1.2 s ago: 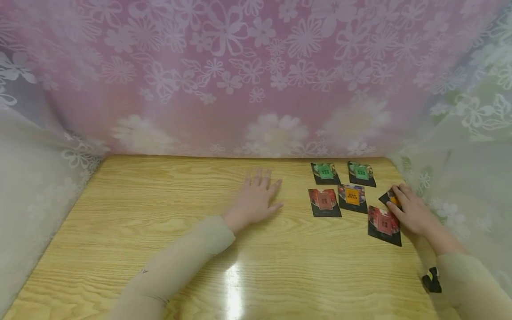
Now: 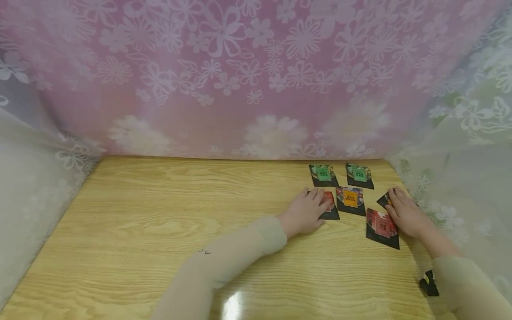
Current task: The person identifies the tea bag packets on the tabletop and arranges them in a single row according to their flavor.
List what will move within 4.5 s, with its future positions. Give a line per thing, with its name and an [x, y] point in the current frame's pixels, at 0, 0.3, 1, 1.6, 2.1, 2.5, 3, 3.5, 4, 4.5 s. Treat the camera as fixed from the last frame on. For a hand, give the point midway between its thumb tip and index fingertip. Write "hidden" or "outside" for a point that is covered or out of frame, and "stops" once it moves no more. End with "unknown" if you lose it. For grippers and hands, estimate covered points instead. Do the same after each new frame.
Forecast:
red tea bag packet: [323, 205] [322, 206] [307, 207] [280, 206] [256, 204] [234, 202] [208, 198] [185, 195] [171, 193] [172, 192]
left hand: [334, 211] [331, 211] [314, 210] [287, 209] [261, 207] [239, 204] [213, 200] [190, 196] [177, 195] [182, 195]

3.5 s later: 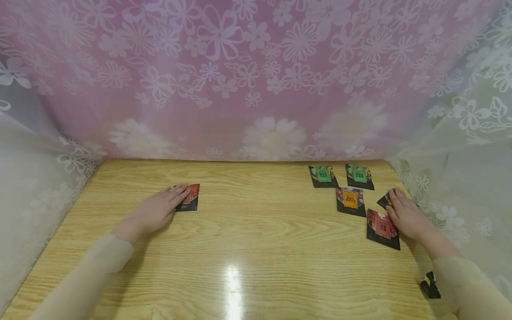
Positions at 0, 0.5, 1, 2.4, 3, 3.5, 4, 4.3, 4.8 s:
red tea bag packet: [185, 197] [171, 195] [172, 194] [166, 195] stops
left hand: [190, 198] [177, 197] [182, 197] [203, 194] [259, 193] [302, 200] [347, 214] [368, 223] [381, 238]

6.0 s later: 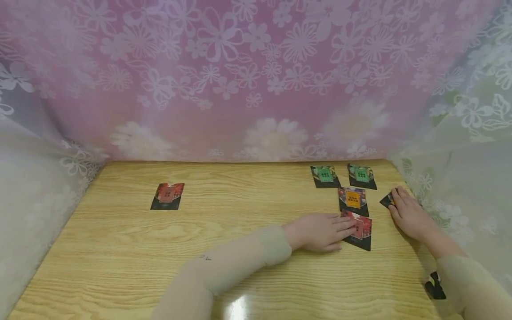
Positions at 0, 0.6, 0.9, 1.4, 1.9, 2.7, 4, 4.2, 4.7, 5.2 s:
red tea bag packet: [356, 230] [352, 230] [341, 229] [315, 226] [282, 216] [241, 207] [212, 195] stops
left hand: [356, 239] [357, 233] [344, 232] [318, 227] [286, 218] [245, 211] [218, 200] [216, 199] unknown

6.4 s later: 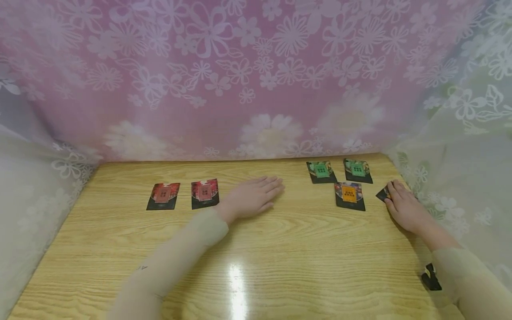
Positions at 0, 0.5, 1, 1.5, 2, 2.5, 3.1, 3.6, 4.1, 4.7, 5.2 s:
orange tea bag packet: [350, 196] [350, 196] [350, 196] [349, 196] [343, 199] [343, 199] [318, 202] [288, 200] [265, 194] [248, 190] [243, 190]
left hand: [285, 195] [322, 194] [353, 199] [358, 204] [351, 210] [353, 205] [324, 204] [295, 203] [271, 197] [254, 193] [248, 194]

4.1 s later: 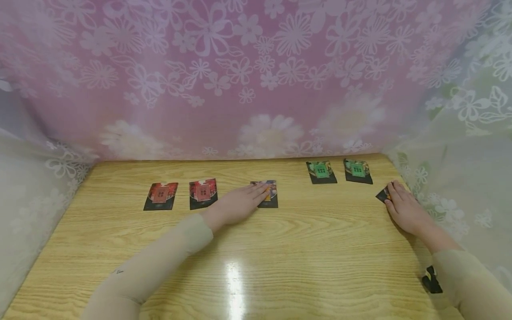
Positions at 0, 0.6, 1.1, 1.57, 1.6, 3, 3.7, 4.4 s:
orange tea bag packet: [264, 195] [247, 191] [242, 191] stops
orange tea bag packet: [392, 196] [392, 196] [392, 196] [390, 201] [389, 202] [311, 209] [289, 194] hidden
left hand: [271, 197] [253, 194] [248, 195] stops

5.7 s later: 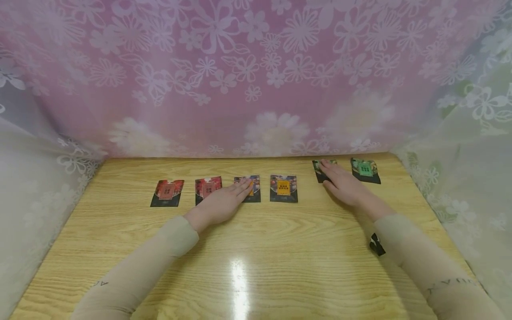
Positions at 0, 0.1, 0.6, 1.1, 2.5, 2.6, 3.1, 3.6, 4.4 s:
green tea bag packet: [327, 171] [327, 171] [327, 175] [324, 185] stops
green tea bag packet: [366, 171] [366, 171] [366, 171] [366, 171] [366, 171] [366, 171] [365, 170] [365, 173] [364, 187]
right hand: [325, 173] [327, 173] [327, 177] [326, 188] [341, 183] [347, 180] [362, 172] [363, 174] [363, 189]

